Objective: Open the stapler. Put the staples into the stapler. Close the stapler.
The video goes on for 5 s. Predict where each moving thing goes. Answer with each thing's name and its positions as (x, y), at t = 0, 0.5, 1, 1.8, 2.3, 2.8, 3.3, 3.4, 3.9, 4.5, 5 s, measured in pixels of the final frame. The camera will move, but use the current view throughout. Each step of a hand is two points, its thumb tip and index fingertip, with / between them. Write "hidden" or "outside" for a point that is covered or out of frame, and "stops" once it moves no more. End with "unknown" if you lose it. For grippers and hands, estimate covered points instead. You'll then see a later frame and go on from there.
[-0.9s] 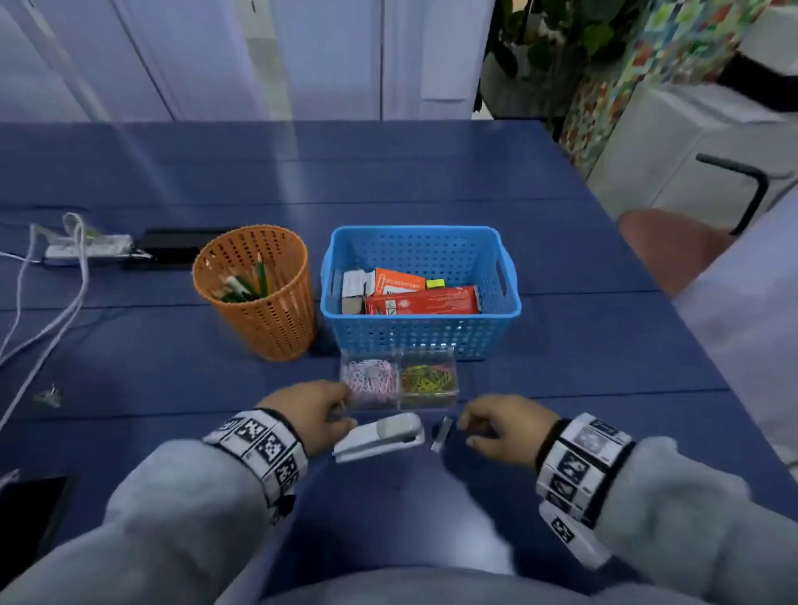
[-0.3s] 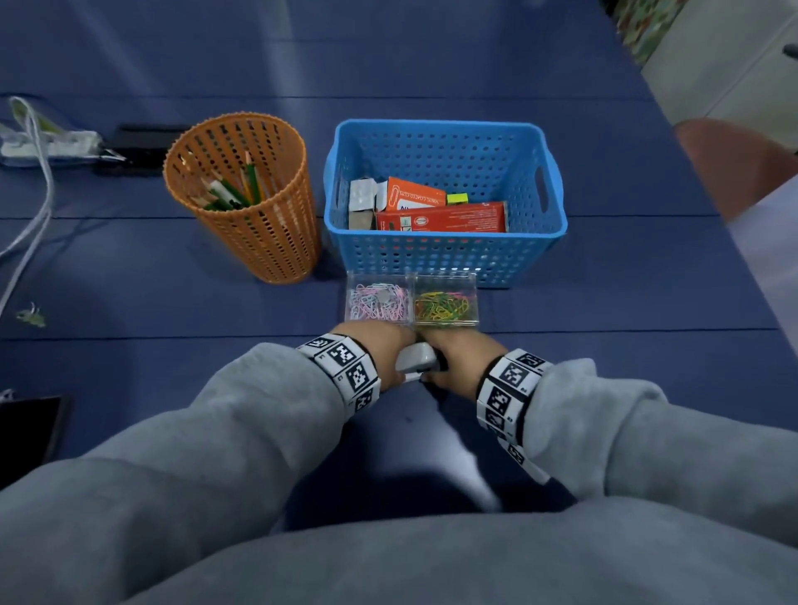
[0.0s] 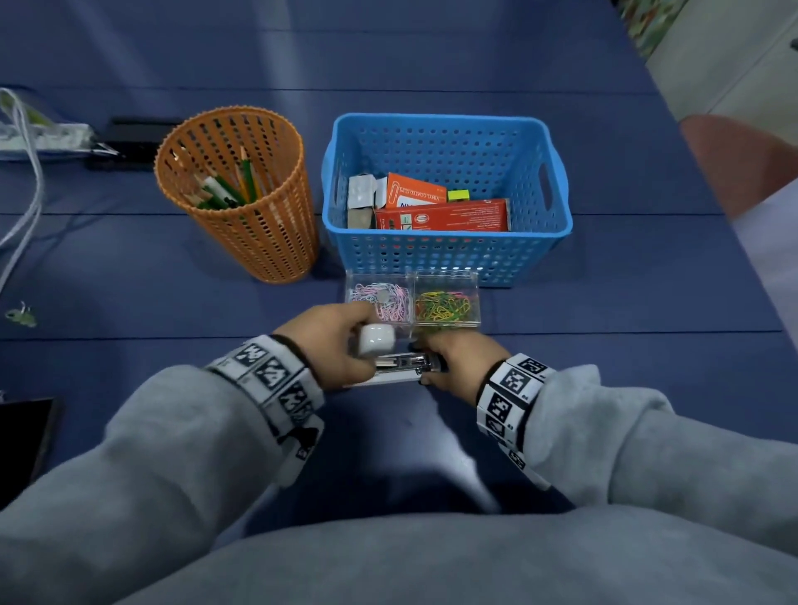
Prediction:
white stapler: (391, 361) (360, 367) (377, 368) (379, 367) (379, 367) (378, 366) (370, 367) (368, 367) (357, 366) (364, 367) (368, 364)
strip of silver staples: (460, 371) (460, 371) (460, 371) (465, 374) (473, 368) (434, 368) hidden hidden hidden hidden hidden
left hand: (373, 366)/(379, 344) (272, 385)/(272, 371) (341, 384)/(352, 356) (343, 381)/(353, 357) (343, 382)/(353, 357) (344, 381)/(353, 356) (347, 381)/(355, 357) (346, 382)/(355, 355) (345, 380)/(354, 355) (307, 388)/(309, 358) (311, 362)/(307, 334)
right hand: (422, 379)/(412, 344) (418, 377)/(411, 346) (461, 380)/(439, 346) (480, 375)/(473, 360) (487, 377)/(483, 367) (440, 379)/(443, 367) (410, 354)/(396, 337) (402, 356)/(394, 344) (392, 362)/(391, 356) (412, 372)/(404, 350) (423, 369)/(419, 348)

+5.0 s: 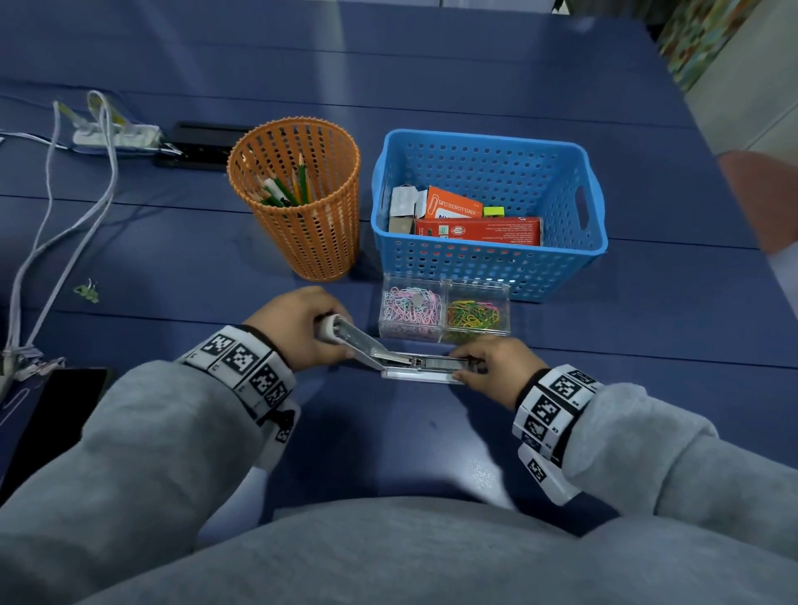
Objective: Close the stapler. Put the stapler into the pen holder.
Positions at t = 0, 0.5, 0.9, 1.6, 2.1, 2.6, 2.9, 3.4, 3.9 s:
white stapler: (401, 362) (443, 357) (441, 370) (448, 362) (453, 321) (459, 187) (385, 105) (334, 180) (332, 201)
left hand: (350, 354)/(348, 328) (433, 369)/(449, 341) (422, 383)/(438, 354) (424, 380)/(430, 352) (431, 339)/(437, 309) (386, 218)/(358, 146) (274, 185)/(213, 148) (276, 201)/(234, 171) (273, 195)/(257, 170)
right hand: (453, 372)/(449, 353) (461, 373)/(462, 358) (455, 389)/(466, 352) (464, 361)/(468, 362) (480, 318)/(475, 318) (484, 182)/(503, 159) (385, 123)/(420, 47) (317, 203)/(328, 139) (338, 189)/(334, 159)

